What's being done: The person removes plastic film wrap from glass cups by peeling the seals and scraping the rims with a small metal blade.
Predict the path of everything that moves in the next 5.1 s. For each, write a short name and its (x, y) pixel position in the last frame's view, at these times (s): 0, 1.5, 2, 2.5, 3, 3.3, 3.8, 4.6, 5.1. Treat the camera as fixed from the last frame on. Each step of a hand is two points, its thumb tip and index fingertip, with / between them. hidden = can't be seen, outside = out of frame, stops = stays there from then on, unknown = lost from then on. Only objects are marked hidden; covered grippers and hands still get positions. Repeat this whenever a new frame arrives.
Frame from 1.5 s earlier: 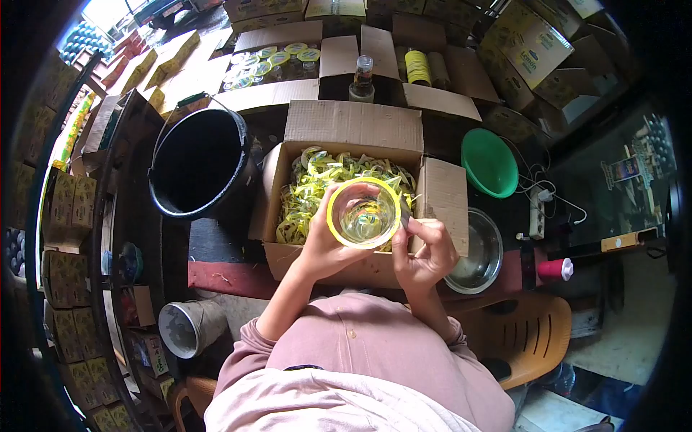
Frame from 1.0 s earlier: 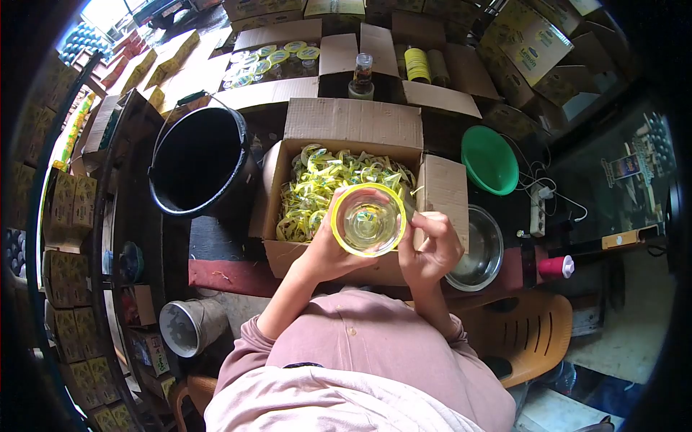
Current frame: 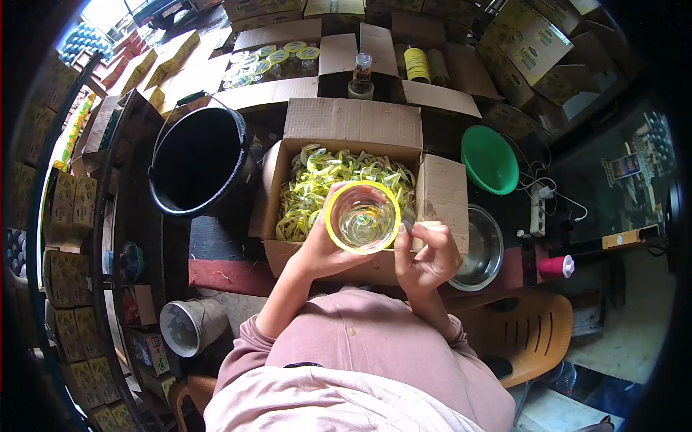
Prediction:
left hand: (382, 251)/(368, 187) (375, 257)/(369, 191) (376, 265)/(372, 195) (371, 269)/(375, 203) (382, 255)/(370, 197) (385, 247)/(367, 191) (387, 249)/(372, 196) (382, 253)/(373, 200) (378, 244)/(364, 189)

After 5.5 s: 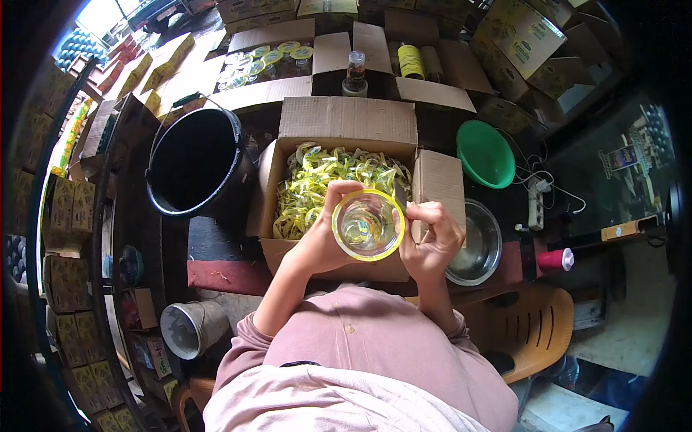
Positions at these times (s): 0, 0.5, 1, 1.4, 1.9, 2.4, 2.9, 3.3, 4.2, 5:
clear cup with yellow rim: (368, 225) (361, 206) (363, 216) (355, 217) (355, 222) (357, 218) (355, 206) (359, 210) (357, 210) (360, 216)
left hand: (374, 245)/(364, 188) (376, 237)/(360, 177) (374, 246)/(371, 191) (374, 245)/(364, 189) (371, 255)/(366, 197) (374, 250)/(364, 191) (374, 236)/(354, 176) (373, 241)/(361, 182) (373, 238)/(358, 178) (371, 246)/(357, 185)

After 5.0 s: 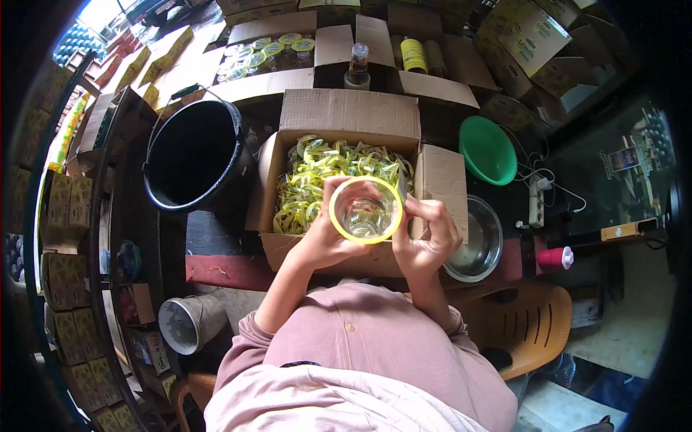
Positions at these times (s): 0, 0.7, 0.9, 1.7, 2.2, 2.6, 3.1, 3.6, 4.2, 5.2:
left hand: (376, 242)/(363, 180) (376, 246)/(362, 177) (375, 248)/(367, 179) (379, 245)/(374, 181) (380, 253)/(378, 186) (381, 237)/(369, 175) (381, 253)/(380, 187) (380, 240)/(367, 183) (374, 223)/(364, 166) (394, 234)/(376, 176)

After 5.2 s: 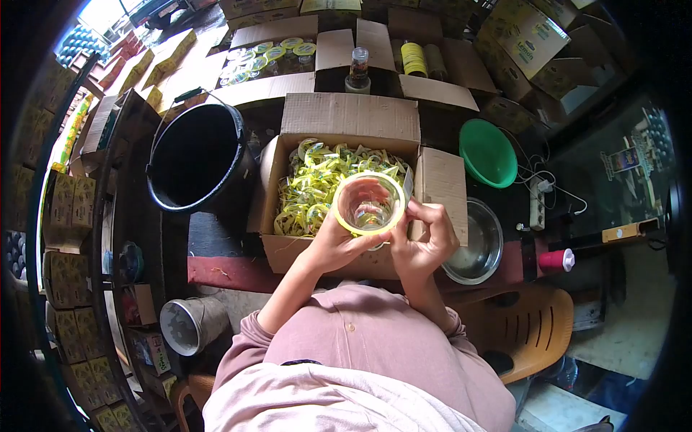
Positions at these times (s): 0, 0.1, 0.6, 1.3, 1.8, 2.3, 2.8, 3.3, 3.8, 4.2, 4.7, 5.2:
clear cup with yellow rim: (370, 207) (369, 208) (369, 207) (367, 206) (366, 204) (365, 208) (367, 207) (365, 197) (365, 204) (364, 198) (365, 204) (335, 214)
small metal blade: (408, 191) (406, 189) (407, 193) (405, 188) (404, 193) (411, 195) (413, 193) (399, 193) (400, 185) (402, 192) (400, 188) (399, 180)
left hand: (391, 235)/(373, 178) (386, 233)/(374, 179) (381, 222)/(374, 175) (384, 233)/(375, 177) (381, 233)/(375, 179) (381, 239)/(376, 181) (376, 232)/(370, 175) (378, 224)/(366, 170) (375, 234)/(370, 179) (374, 225)/(366, 172) (371, 233)/(371, 184) (340, 226)/(339, 179)
right hand: (402, 211)/(411, 204) (402, 208)/(410, 203) (401, 209)/(410, 207) (401, 208)/(409, 202) (400, 211)/(407, 204) (403, 212)/(414, 208) (405, 211)/(414, 205) (396, 208)/(403, 205) (396, 203)/(403, 197) (399, 208)/(407, 203) (400, 205)/(403, 197) (397, 183)/(401, 175)

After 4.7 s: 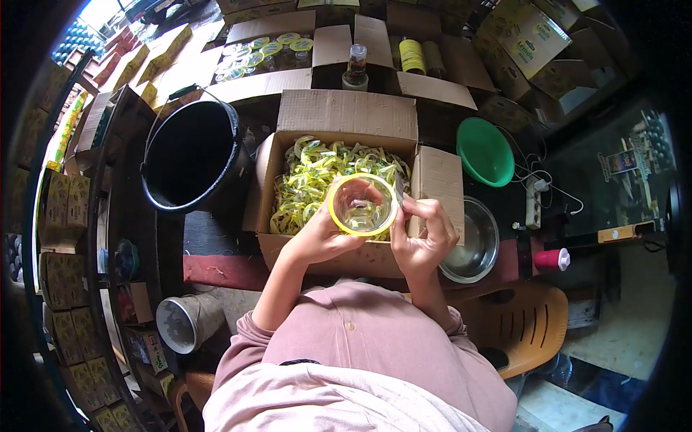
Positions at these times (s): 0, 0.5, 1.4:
clear cup with yellow rim: (363, 206) (333, 217) (246, 231)
small metal blade: (399, 191) (398, 182) (453, 236)
left hand: (369, 235)/(370, 186) (338, 229)/(337, 181) (267, 253)/(229, 191)
right hand: (399, 208)/(403, 200) (396, 186)/(400, 177) (451, 235)/(469, 230)

